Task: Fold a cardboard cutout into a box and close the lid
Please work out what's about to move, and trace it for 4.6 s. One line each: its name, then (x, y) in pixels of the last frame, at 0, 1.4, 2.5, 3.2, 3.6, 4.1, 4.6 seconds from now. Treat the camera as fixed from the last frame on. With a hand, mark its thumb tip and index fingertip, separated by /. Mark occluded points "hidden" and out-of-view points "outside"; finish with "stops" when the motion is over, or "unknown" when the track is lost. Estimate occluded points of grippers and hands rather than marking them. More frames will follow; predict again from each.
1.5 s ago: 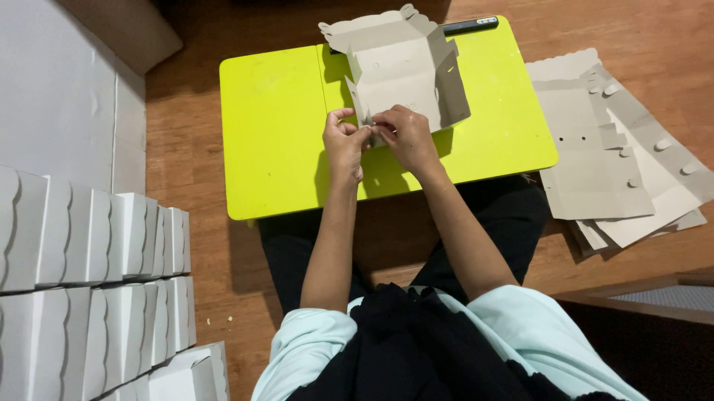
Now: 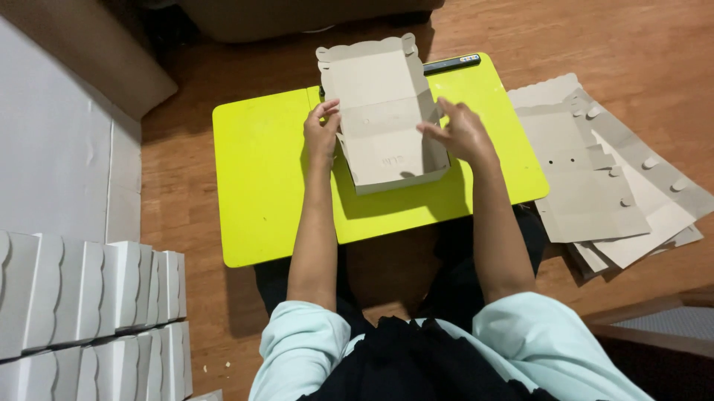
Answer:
white cardboard box with scalloped lid: (382, 117) (370, 114) (375, 132) (371, 123) stops
left hand: (339, 117)/(338, 101) (402, 94)/(407, 97) (435, 118)/(422, 110) (426, 119)/(417, 120) (415, 117)/(417, 120) (415, 120)/(417, 111) (415, 121)/(418, 106)
right hand: (420, 124)/(441, 98) (425, 116)/(420, 113) (430, 120)/(422, 122) (427, 117)/(425, 128) (429, 116)/(429, 124) (434, 111)/(431, 118) (434, 111)/(432, 116)

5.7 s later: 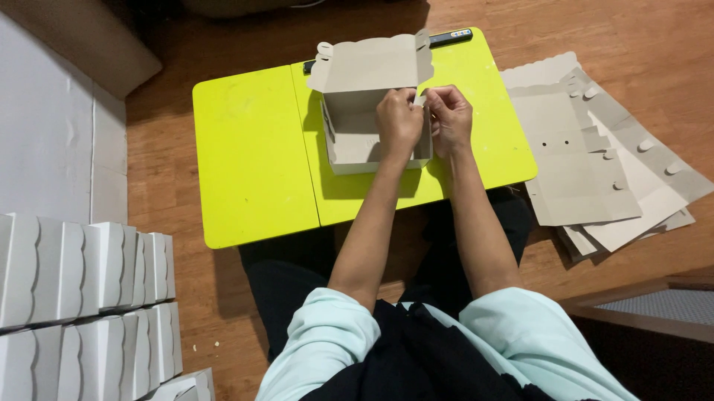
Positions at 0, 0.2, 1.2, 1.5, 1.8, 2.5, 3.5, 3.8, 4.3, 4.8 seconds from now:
white cardboard box with scalloped lid: (368, 107) (369, 107) (358, 110) (363, 114) (369, 107) (385, 107) (384, 108) (379, 102) stops
left hand: (415, 108)/(417, 96) (421, 109)/(420, 96) (385, 99)/(382, 68) (287, 102)/(287, 103) (329, 110)/(323, 124) (331, 108)/(332, 118) (333, 104)/(334, 111) (329, 100)/(327, 109) (329, 105)/(324, 114) (327, 107)/(323, 116)
right hand: (427, 90)/(428, 93) (422, 93)/(421, 93) (408, 105)/(406, 87) (413, 104)/(409, 86) (427, 93)/(423, 82) (332, 95)/(347, 102) (350, 104)/(344, 105) (345, 104)/(336, 100) (339, 108)/(331, 102) (336, 109)/(332, 104)

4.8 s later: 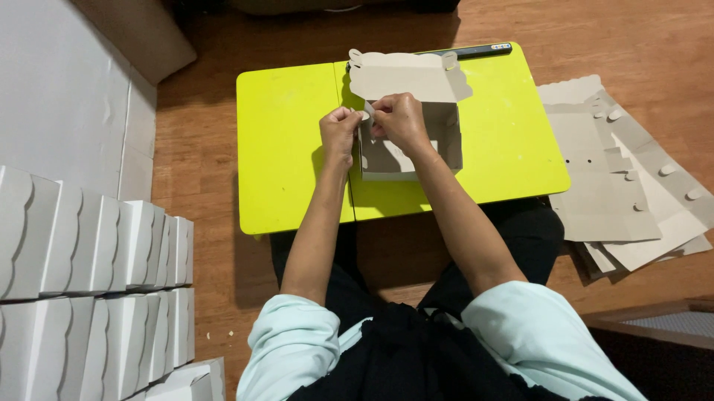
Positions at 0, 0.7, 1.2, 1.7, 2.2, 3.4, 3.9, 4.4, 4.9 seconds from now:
white cardboard box with scalloped lid: (411, 117) (412, 117) (413, 112) (414, 119) (413, 119) (390, 110) (394, 121) stops
left hand: (362, 113)/(357, 121) (362, 115)/(360, 120) (363, 109)/(363, 114) (370, 104)/(358, 101) (375, 107)/(360, 111) (348, 122)/(341, 133) (351, 125)/(343, 135) (362, 112)/(344, 134) (352, 124)/(345, 137)
right hand: (373, 116)/(368, 111) (373, 116)/(370, 114) (370, 116)/(367, 115) (375, 119)/(369, 113) (463, 96)/(453, 98) (432, 101)/(442, 116) (432, 106)/(447, 122) (440, 115)/(454, 127) (443, 102)/(451, 119)

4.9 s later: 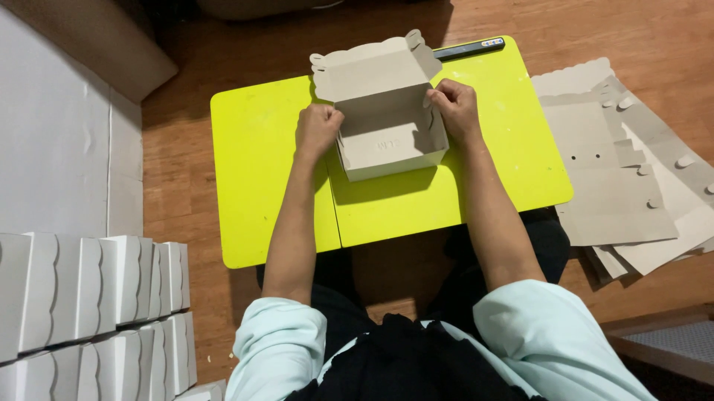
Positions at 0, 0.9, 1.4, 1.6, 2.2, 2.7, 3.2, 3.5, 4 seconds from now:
white cardboard box with scalloped lid: (383, 111) (377, 106) (386, 114) (385, 126) (370, 131) (360, 114) (352, 118) (348, 112) (344, 115)
left hand: (339, 117)/(332, 131) (328, 97)/(318, 73) (320, 100)/(321, 86) (316, 133)/(306, 129) (426, 125)/(420, 132) (419, 91)/(418, 93) (413, 89)/(413, 84) (412, 90)/(411, 76) (412, 95)/(407, 81)
right hand: (428, 89)/(437, 106) (447, 78)/(447, 85) (452, 79)/(449, 61) (448, 98)/(448, 86) (433, 124)/(431, 122) (433, 89)/(433, 81) (420, 84)/(419, 78) (418, 84)/(417, 76) (415, 87)/(414, 80)

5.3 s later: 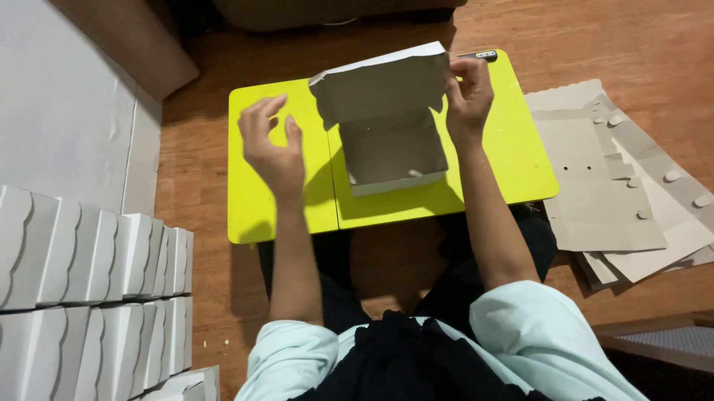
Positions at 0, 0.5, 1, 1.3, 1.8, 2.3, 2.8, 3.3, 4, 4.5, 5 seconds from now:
white cardboard box with scalloped lid: (387, 120) (395, 120) (412, 114) (405, 97) (405, 98) (409, 97) (411, 98) (414, 101) (414, 121) (399, 103) (396, 102)
left hand: (291, 118)/(288, 100) (338, 90)/(335, 83) (348, 95)/(346, 94) (353, 103)/(354, 101) (366, 110)/(366, 107) (368, 115)/(369, 108) (370, 114)/(370, 114) (373, 114)/(375, 114) (368, 108)/(359, 80) (337, 71)/(342, 48) (347, 92)/(349, 95)
right hand: (448, 75)/(450, 70) (456, 67)/(460, 63) (347, 95)/(341, 91) (370, 106)/(363, 96) (374, 116)/(391, 101) (377, 117)/(382, 110) (374, 119)/(377, 112) (375, 122)/(375, 111) (469, 108)/(470, 95) (440, 76)/(435, 74) (440, 77)/(432, 89)

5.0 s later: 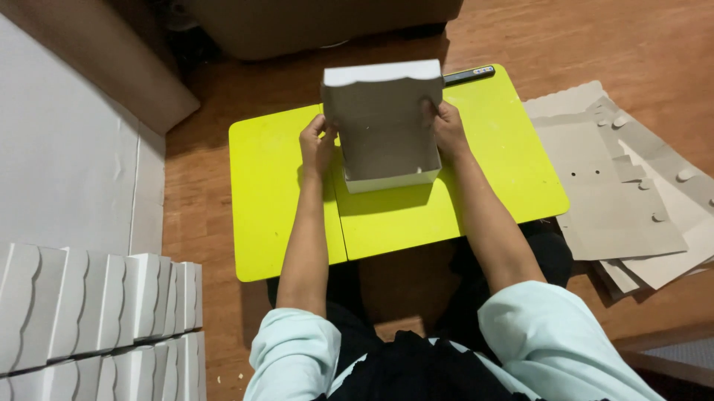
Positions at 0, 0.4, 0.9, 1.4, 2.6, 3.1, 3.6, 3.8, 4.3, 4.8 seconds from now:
white cardboard box with scalloped lid: (385, 125) (379, 120) (379, 123) (380, 132) (374, 133) (372, 118) (373, 121) (376, 120) (379, 127) (380, 127)
left hand: (335, 119)/(338, 121) (329, 121)/(330, 130) (324, 123)/(326, 114) (326, 126)/(321, 112) (339, 140)/(310, 107) (338, 135)/(327, 110) (344, 135)/(330, 120) (339, 133)/(326, 120) (332, 129)/(326, 122) (334, 129)/(325, 120)
right hand: (427, 98)/(420, 111) (426, 102)/(420, 93) (422, 107)/(419, 91) (427, 109)/(422, 98) (422, 122)/(424, 93) (414, 127)/(416, 95) (416, 123)/(417, 102) (425, 112)/(424, 94) (436, 106)/(432, 91) (428, 110)/(431, 89)

